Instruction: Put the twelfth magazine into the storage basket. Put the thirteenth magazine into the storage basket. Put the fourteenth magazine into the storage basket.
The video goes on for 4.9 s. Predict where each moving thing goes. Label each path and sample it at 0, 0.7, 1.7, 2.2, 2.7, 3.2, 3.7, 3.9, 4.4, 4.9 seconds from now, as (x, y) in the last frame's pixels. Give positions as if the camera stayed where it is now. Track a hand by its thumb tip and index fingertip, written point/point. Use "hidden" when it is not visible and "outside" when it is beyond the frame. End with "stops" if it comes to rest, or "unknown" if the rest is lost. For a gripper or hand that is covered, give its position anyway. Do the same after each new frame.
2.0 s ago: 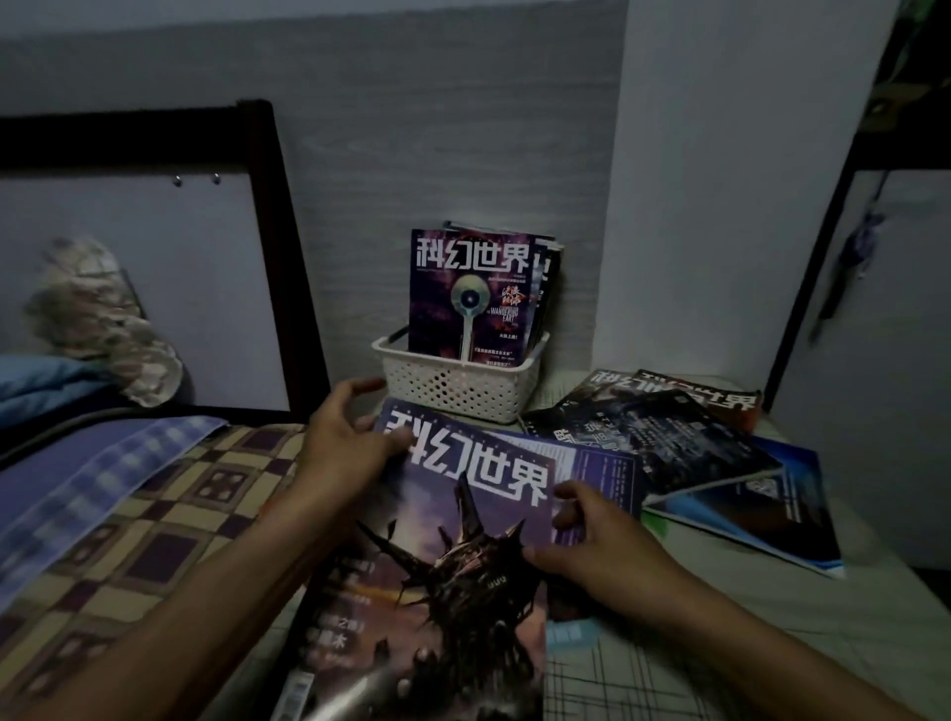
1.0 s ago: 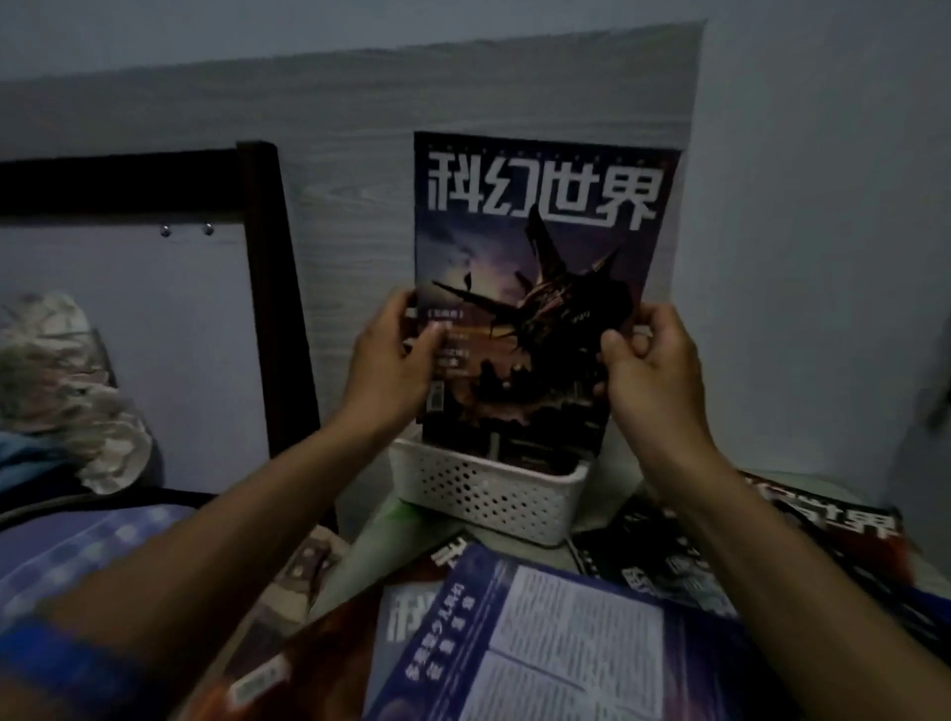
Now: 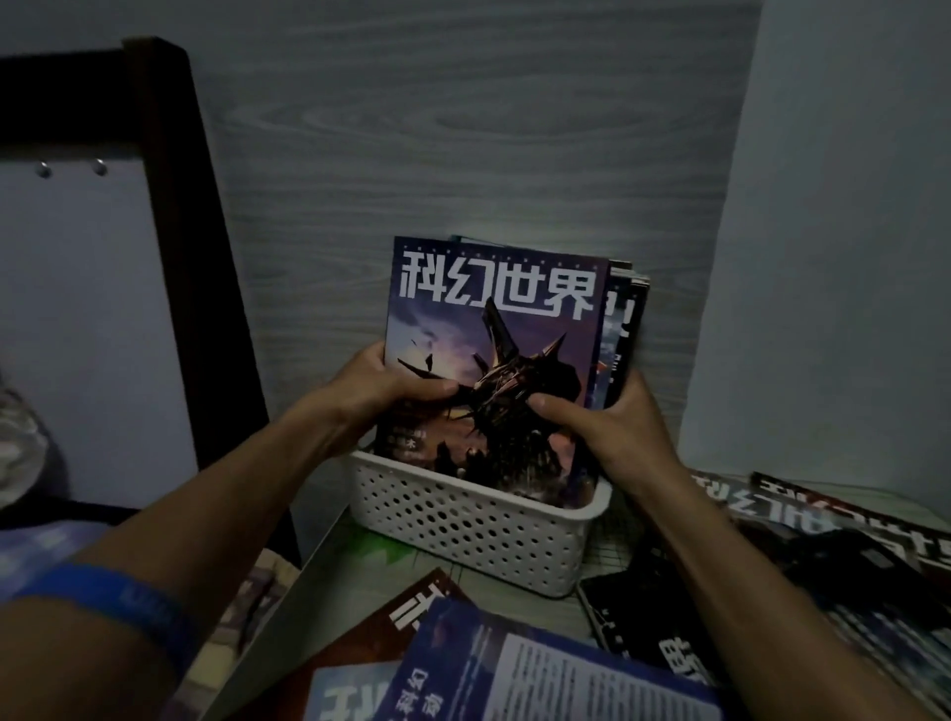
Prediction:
purple magazine with spiked statue cover: (490, 379) (499, 373) (535, 307) (535, 307) (535, 307) hidden hidden hidden hidden hidden
grey rocket magazine with purple back: (550, 679) (550, 679) outside (615, 633) (599, 674) (519, 236) (513, 376) (513, 383) (513, 383) hidden
lavender magazine with white spiral shapes: (346, 694) (346, 694) (346, 694) (346, 694) (346, 694) (346, 694) (346, 694) (346, 694) outside (422, 599)
bundle of magazines with purple key-design cover: (621, 327) (502, 233) (535, 217) (535, 217) (535, 217) hidden hidden hidden hidden hidden
left hand: (450, 394)/(440, 360) (472, 408)/(465, 371) (436, 720)/(435, 680) (27, 707)/(194, 548) outside/(335, 712) (373, 246)/(373, 223) (479, 444)/(424, 363) (468, 569)/(409, 427) outside/(312, 718) unknown
right hand: (528, 402)/(568, 360) (517, 416)/(573, 352) outside unknown

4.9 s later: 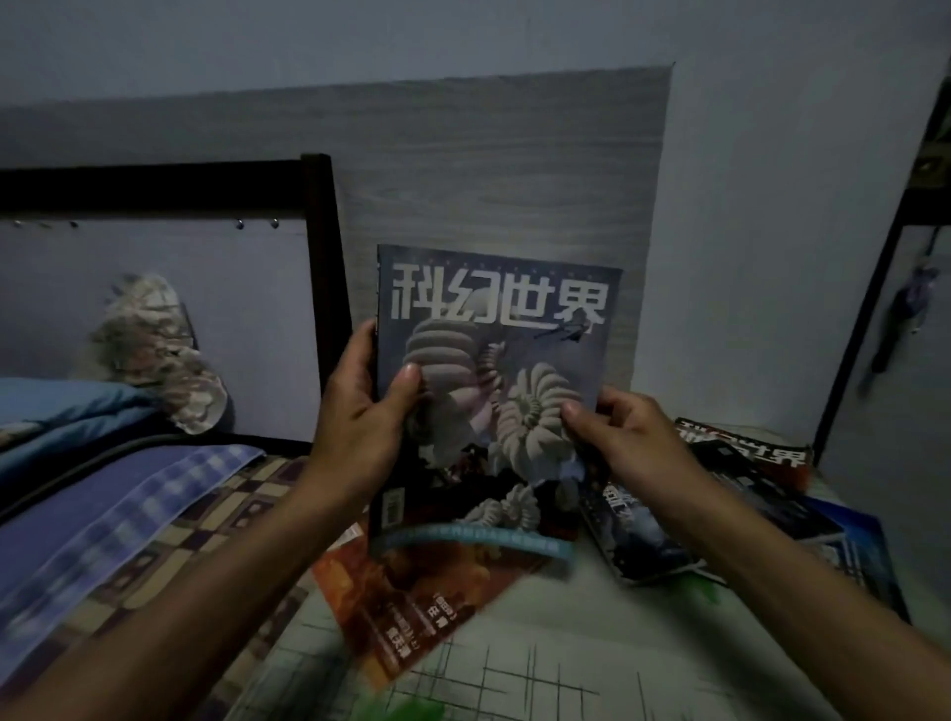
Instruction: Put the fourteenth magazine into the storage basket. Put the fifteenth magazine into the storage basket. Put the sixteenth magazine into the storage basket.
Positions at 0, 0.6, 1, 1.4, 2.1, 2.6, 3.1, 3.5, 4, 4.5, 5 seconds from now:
lavender magazine with white spiral shapes: (487, 404) (514, 289) (518, 346) (517, 348) (517, 348) (517, 348) hidden hidden hidden hidden hidden
orange magazine with golden dragon: (416, 595) (416, 595) (416, 595) (416, 595) (472, 531) (490, 428) (510, 282) (508, 349) stops
dark magazine with creature and warrior cover: (713, 502) (713, 502) (713, 502) (713, 502) (713, 502) (713, 502) (713, 502) (713, 502) (650, 467) (723, 510) (622, 508)
left hand: (412, 362)/(409, 318) (437, 327)/(438, 309) (464, 373)/(457, 366) (487, 387)/(463, 366) (428, 455)/(436, 464) (411, 453)/(419, 434) (442, 298)/(445, 290) (481, 374)/(446, 345) (500, 460)/(470, 407) (511, 559)/(504, 512) (509, 458)/(510, 430)
right hand: (562, 409)/(548, 404) (581, 311)/(586, 311) (560, 376)/(574, 382) (559, 391)/(568, 381) (546, 529)/(569, 491) (567, 462)/(553, 446) (578, 301)/(569, 297) (550, 372)/(562, 378) (620, 565)/(602, 478) (670, 532)/(646, 508) (681, 409)/(662, 385)

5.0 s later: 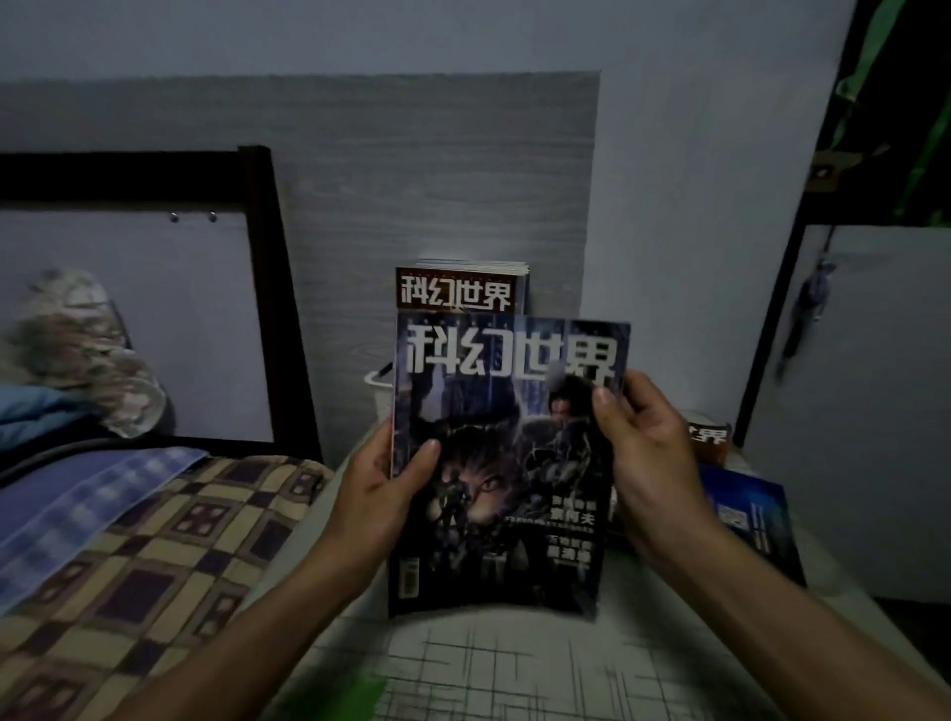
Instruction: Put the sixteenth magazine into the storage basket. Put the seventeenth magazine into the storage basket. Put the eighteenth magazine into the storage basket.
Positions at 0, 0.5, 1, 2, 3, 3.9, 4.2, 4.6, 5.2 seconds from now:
dark magazine with creature and warrior cover: (505, 464) (444, 427) (455, 285) (461, 328) (461, 328) (461, 328) (461, 328) (461, 328) hidden
sepia black-sphere magazine with blue back: (750, 520) (750, 520) (750, 520) (658, 495) (560, 441) (446, 363) (454, 245) (447, 327) (455, 336)
dark magazine with pale figure cover: (580, 413) (580, 413) (580, 413) (580, 413) (580, 413) (580, 413) (580, 413) (580, 413) (580, 447)
left hand: (439, 440)/(441, 414) (379, 474)/(388, 445) (396, 309)/(392, 292) (494, 492)/(482, 432) (497, 468)/(460, 414) (381, 377)/(386, 361) (388, 257)/(383, 237) (398, 347)/(391, 332) (440, 438)/(405, 392)
right hand: (594, 388)/(577, 366) (540, 451)/(526, 435) (512, 301)/(511, 307) (593, 490)/(613, 452) (608, 424)/(587, 433) (515, 403)/(504, 373) (511, 277)/(512, 276) (499, 343)/(505, 347) (540, 478)/(557, 427)

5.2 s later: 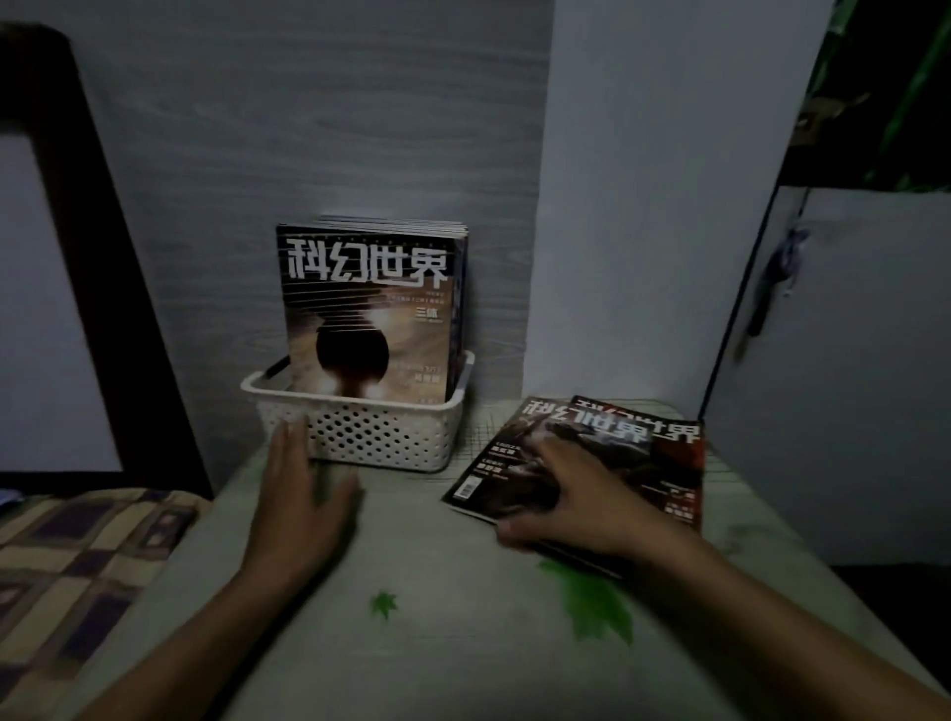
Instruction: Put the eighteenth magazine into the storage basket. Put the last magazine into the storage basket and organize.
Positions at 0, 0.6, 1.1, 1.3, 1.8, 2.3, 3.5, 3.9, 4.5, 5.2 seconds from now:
dark magazine with pale figure cover: (550, 476) (557, 588) (586, 552) (550, 469) (385, 465) (366, 237) (346, 322) (361, 330) stops
red and black magazine: (661, 461) (661, 461) (661, 461) (661, 461) (661, 461) (661, 461) (661, 461) (625, 473) (628, 504) (630, 543)
left hand: (357, 465)/(304, 404) (416, 540)/(432, 582) (414, 607)/(439, 584) (343, 478)/(341, 388) (280, 516)/(299, 496) (283, 283)/(260, 256) (296, 365)/(282, 362) (505, 544)/(510, 514) (560, 535)/(519, 503) (556, 541)/(554, 537)
right hand: (497, 522)/(516, 442) (558, 715)/(547, 659) (633, 601)/(632, 530) (596, 514)/(600, 474) (503, 507)/(487, 479) (462, 295)/(467, 275) (442, 369)/(448, 381) (552, 451)/(573, 408) (621, 678)/(608, 601) (727, 590)/(746, 577)

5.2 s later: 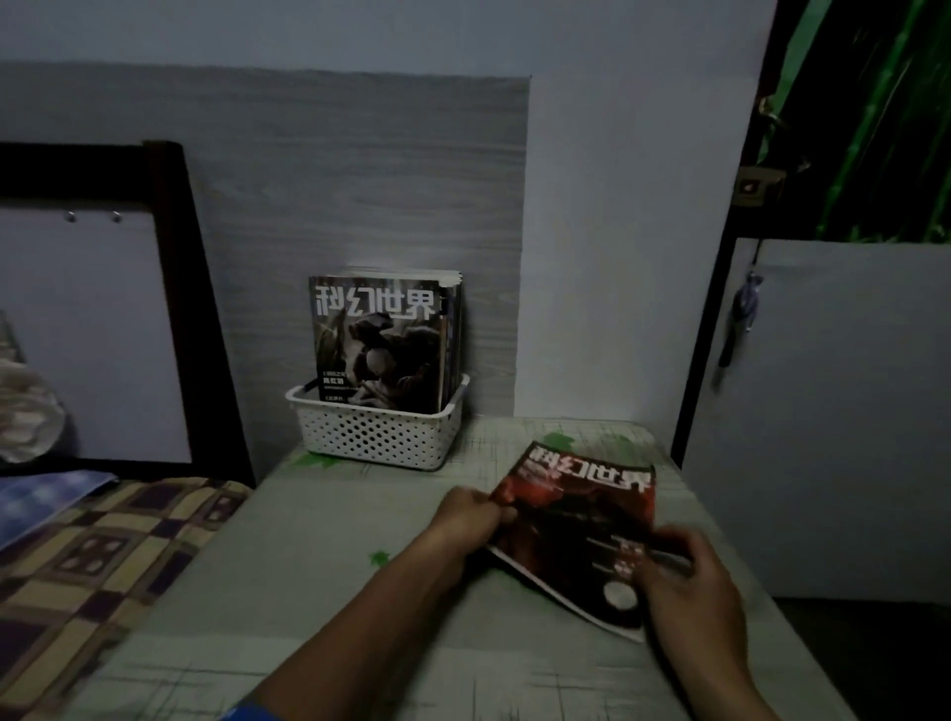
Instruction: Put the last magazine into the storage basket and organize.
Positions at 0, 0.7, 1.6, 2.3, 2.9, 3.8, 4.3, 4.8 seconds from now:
red and black magazine: (576, 528) (392, 266) (392, 363) (427, 358) (439, 355) stops
white perforated storage basket: (376, 433) (376, 433) (387, 435) (414, 428) stops
left hand: (509, 517)/(510, 516) (312, 316)/(315, 304) (358, 426)/(324, 387) (382, 424)/(346, 378) (411, 397)/(390, 335) (405, 403)/(391, 341) (380, 332)/(394, 292) (384, 340)/(402, 296)
right hand: (631, 555)/(646, 545) (441, 276)/(436, 270) (467, 402)/(459, 393) (492, 391)/(500, 377) (440, 382)/(472, 341) (440, 387)/(470, 333) (432, 334)/(448, 292) (433, 336)/(445, 292)

